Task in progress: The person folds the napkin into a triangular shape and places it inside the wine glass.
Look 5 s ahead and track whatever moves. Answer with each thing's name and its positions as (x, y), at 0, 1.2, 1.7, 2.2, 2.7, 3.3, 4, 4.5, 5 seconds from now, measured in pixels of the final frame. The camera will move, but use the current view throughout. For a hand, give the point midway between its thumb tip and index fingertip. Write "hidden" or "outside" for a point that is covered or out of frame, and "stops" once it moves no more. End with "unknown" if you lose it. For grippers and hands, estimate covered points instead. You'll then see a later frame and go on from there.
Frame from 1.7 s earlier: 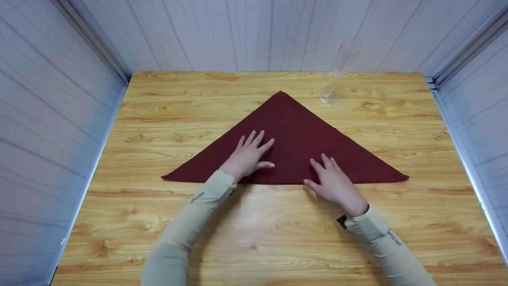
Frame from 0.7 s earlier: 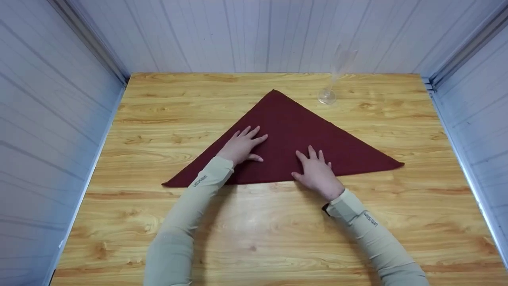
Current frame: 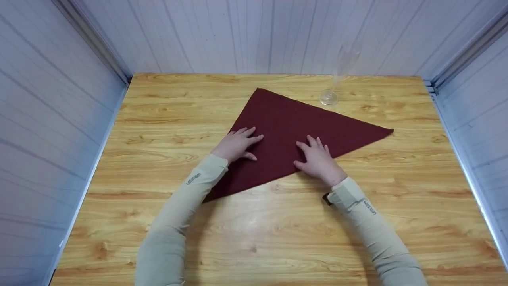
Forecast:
dark red cloth napkin: (277, 139) (273, 139) (275, 142) (277, 142) (275, 144) (274, 150) (271, 154) stops
left hand: (257, 146) (259, 142) (258, 151) (265, 135) (261, 140) (254, 148) (252, 157) (259, 146) (263, 140)
right hand: (292, 151) (273, 154) (277, 149) (278, 150) (280, 152) (282, 149) (281, 149) (282, 147) (286, 154)

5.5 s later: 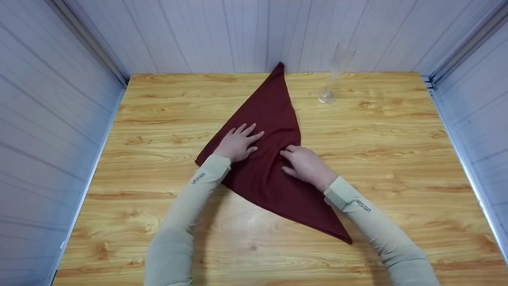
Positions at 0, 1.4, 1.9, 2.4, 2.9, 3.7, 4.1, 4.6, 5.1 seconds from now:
dark red cloth napkin: (266, 154) (263, 158) (264, 158) (267, 156) (274, 156) (278, 156) (278, 156) (282, 153) (283, 153)
left hand: (258, 139) (245, 146) unknown
right hand: (279, 159) (288, 161) (293, 171) (297, 163) (306, 150) (318, 150) (323, 158) (328, 147) (322, 141)

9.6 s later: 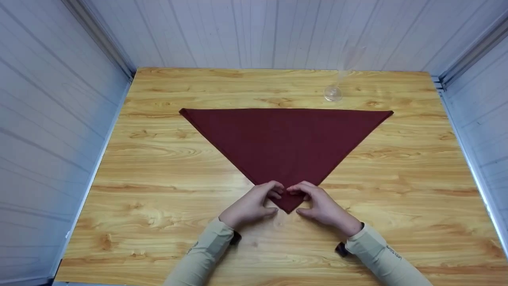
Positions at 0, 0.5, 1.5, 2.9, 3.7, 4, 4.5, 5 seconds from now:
left hand: (278, 199) (279, 197) (278, 187) (280, 189) (283, 188) (281, 185) stops
right hand: (289, 199) (288, 196) (292, 191) (290, 192) (291, 188) stops

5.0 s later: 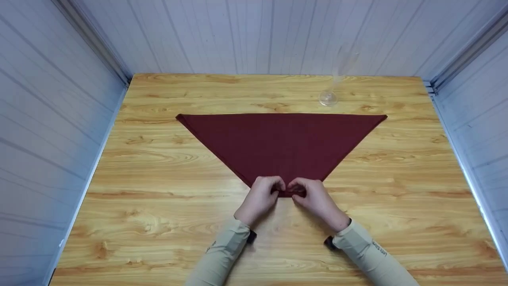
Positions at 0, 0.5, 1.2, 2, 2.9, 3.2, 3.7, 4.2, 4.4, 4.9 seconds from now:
right hand: (287, 191) (287, 185) (286, 185) (287, 186) (290, 188) (290, 186) (289, 185) (290, 182) stops

